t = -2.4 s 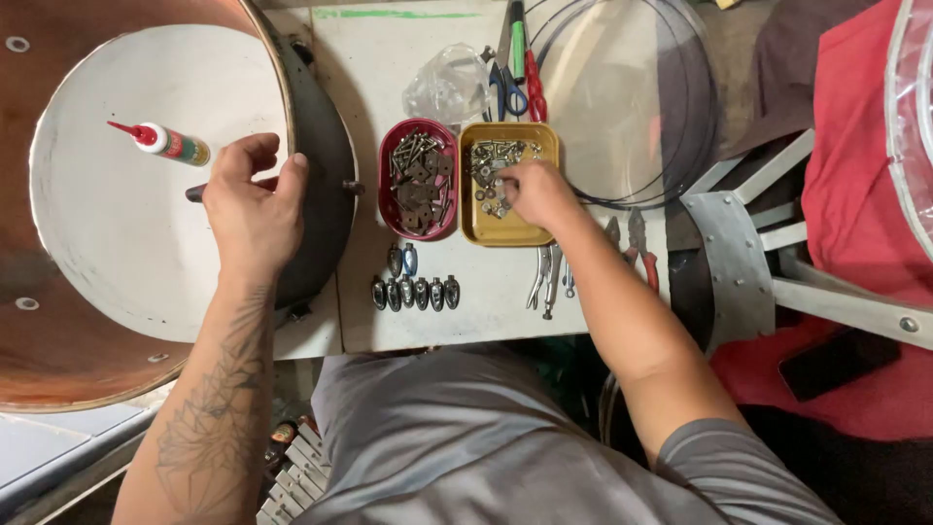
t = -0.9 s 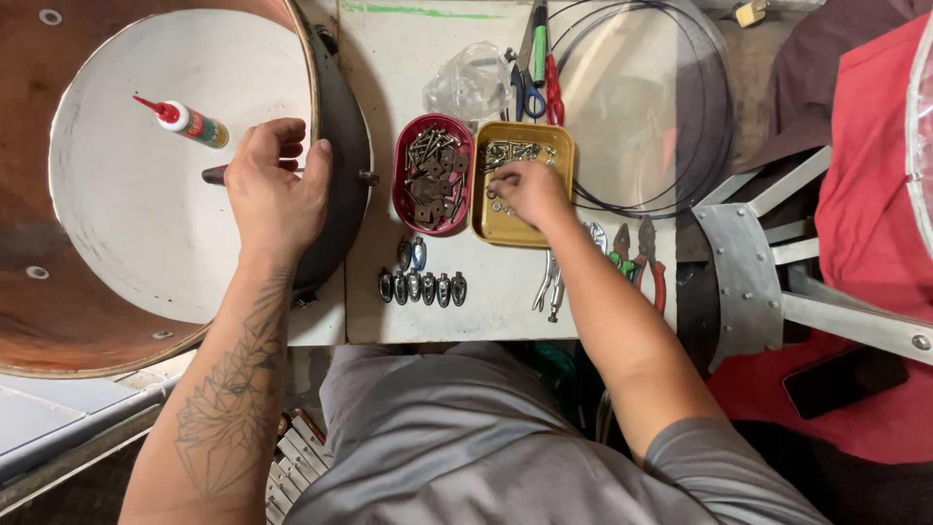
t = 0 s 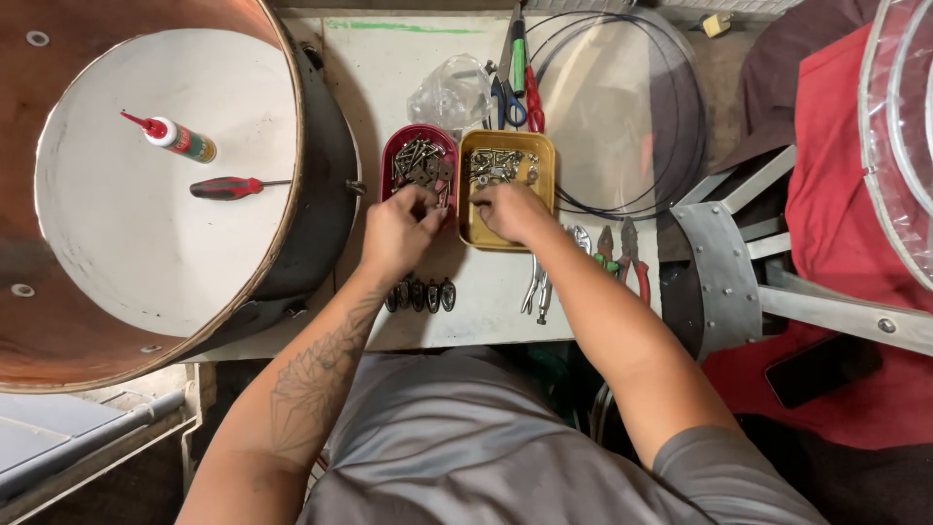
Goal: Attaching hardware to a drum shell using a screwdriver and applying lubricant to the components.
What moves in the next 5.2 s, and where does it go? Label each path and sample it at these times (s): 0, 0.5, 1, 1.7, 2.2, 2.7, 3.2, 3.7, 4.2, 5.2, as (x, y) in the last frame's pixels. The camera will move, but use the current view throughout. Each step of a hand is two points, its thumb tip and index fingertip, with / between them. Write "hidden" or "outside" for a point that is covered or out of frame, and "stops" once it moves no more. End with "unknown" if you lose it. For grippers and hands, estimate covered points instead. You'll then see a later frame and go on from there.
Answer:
small dark screw with washer: hidden hidden (478, 216) hidden hidden (473, 236) stops
left hand: (442, 214)/(435, 204) (423, 237)/(420, 227) (474, 225)/(473, 214) (473, 218)/(470, 201) (433, 229)/(426, 212) (415, 232)/(409, 219) (419, 235)/(414, 222) (428, 231)/(422, 217) (490, 200)/(494, 178) (261, 227)/(251, 214)
right hand: (481, 217)/(470, 209) (481, 205)/(477, 200) (488, 221)/(487, 209) (504, 203)/(506, 191) (479, 232)/(477, 234) (534, 172)/(532, 164) (505, 193)/(496, 189) (493, 199)/(495, 193) (497, 194)/(496, 184) (494, 235)/(491, 232)

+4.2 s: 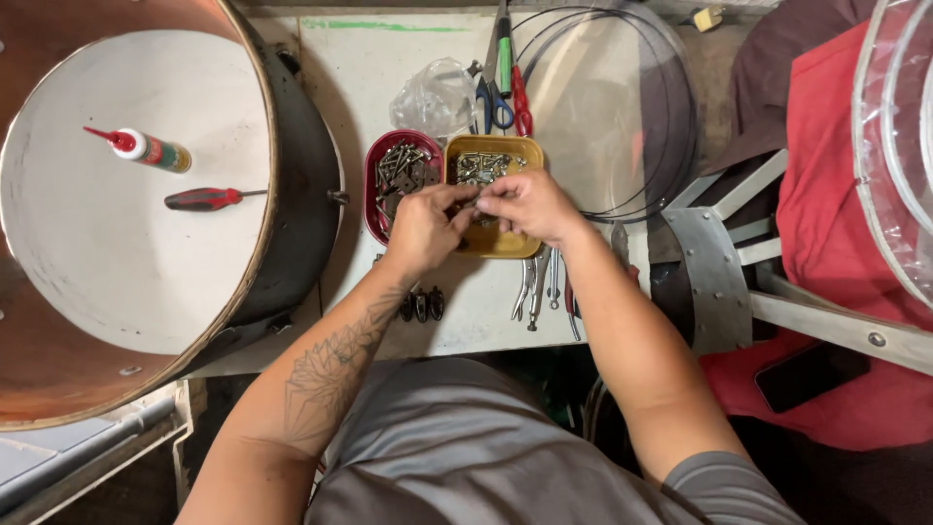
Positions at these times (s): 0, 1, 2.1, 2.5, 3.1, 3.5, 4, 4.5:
small metal screw with washer: (475, 203) hidden (473, 248) stops
left hand: (475, 213)/(478, 190) (234, 251)/(224, 237) (232, 248)/(225, 241) (238, 246)/(224, 232) (232, 251)/(227, 245) stops
right hand: (482, 206)/(481, 195) (480, 247)/(478, 243) (463, 189)/(453, 176) (479, 229)/(482, 220) (485, 188)/(480, 175) (463, 170)/(462, 164) (488, 155)/(483, 156) (485, 166)/(488, 156)

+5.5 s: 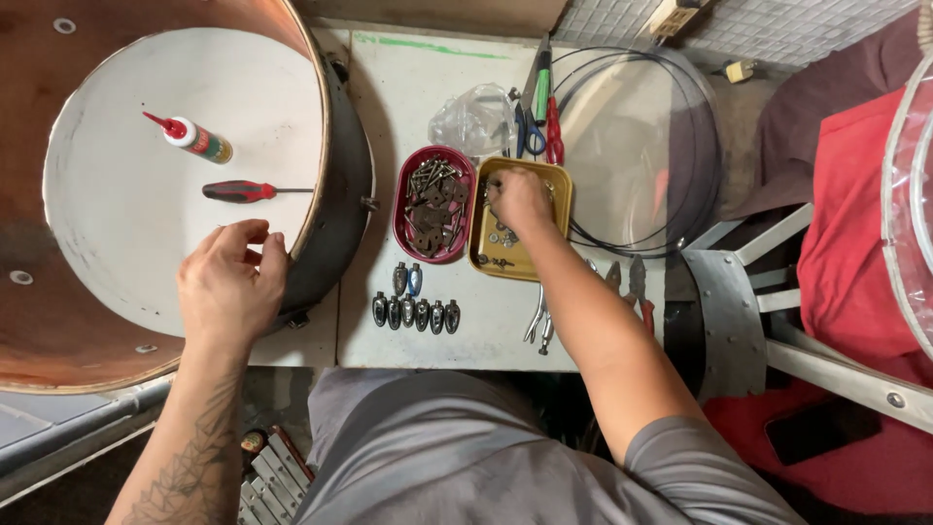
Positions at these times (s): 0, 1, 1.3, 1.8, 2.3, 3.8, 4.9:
right hand: (490, 194)/(489, 187) (491, 193)/(496, 189) (492, 191)/(497, 185) (496, 196)/(500, 194) (509, 170)/(513, 166) (498, 202)/(501, 200) (542, 212)/(527, 208)

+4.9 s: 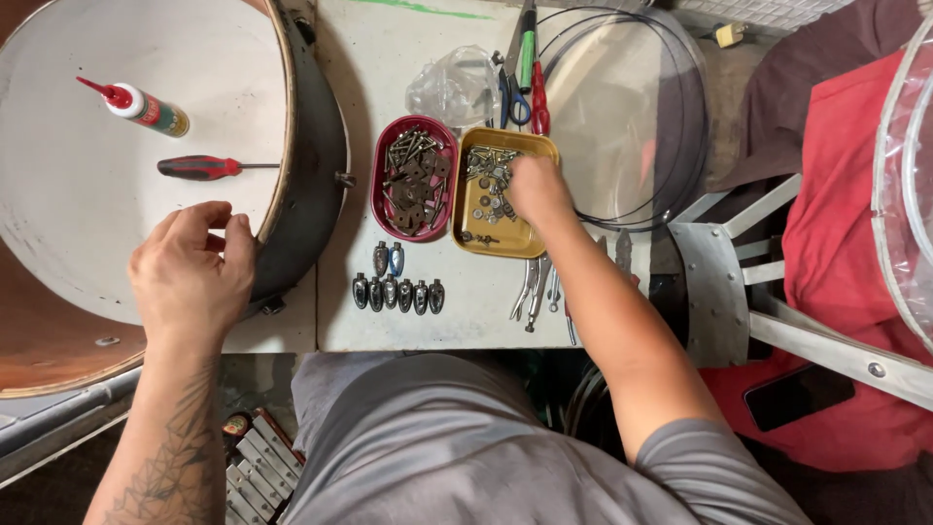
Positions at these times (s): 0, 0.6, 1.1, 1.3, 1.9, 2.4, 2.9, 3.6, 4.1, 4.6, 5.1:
right hand: (527, 188)/(511, 184) (523, 180)/(515, 185) (512, 180)/(507, 175) (510, 232)/(490, 226) (499, 198)/(504, 194) (495, 169)/(499, 179) (501, 227)/(511, 239) (501, 215)/(495, 210) (496, 230)/(491, 219) (492, 211)/(479, 188) (480, 221)/(465, 207)

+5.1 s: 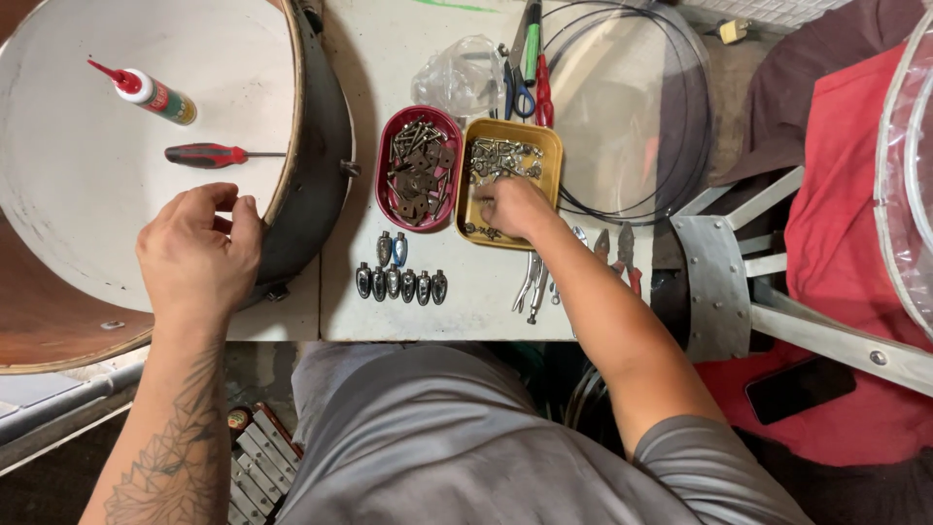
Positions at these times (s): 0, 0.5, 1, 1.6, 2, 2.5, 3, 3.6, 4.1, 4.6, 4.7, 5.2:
small metal screw with washer: (491, 233) (491, 233) (491, 233) (491, 233) (491, 233) (477, 221) hidden hidden hidden hidden hidden hidden
right hand: (485, 212)/(470, 197) (493, 218)/(493, 203) (491, 209)/(495, 192) (486, 198)/(485, 194) (525, 236)/(517, 236) (479, 224)/(472, 220) (494, 198)/(483, 184) (536, 182)/(533, 176) (538, 188)/(528, 182) (483, 209)/(495, 211) (471, 224)/(478, 217) (545, 172)/(540, 165)

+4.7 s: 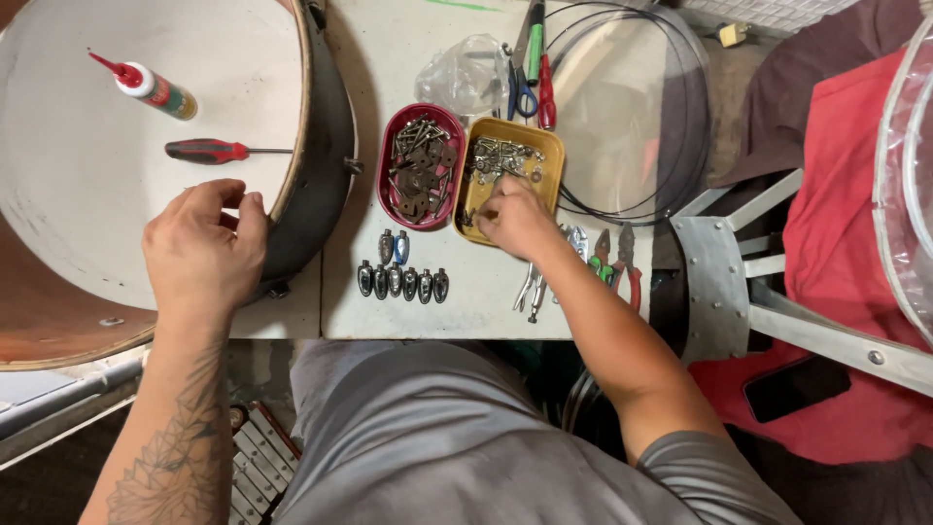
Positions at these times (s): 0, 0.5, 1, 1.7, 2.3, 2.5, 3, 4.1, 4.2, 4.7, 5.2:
right hand: (474, 224)/(480, 216) (547, 172)/(543, 165) (533, 157)/(528, 162) (544, 155)/(524, 140) (514, 158)/(517, 144) (513, 156)/(511, 144) (527, 149)/(530, 141) (504, 228)/(493, 222) (497, 230)/(489, 224) (522, 176)/(514, 156) (518, 173)/(510, 167)

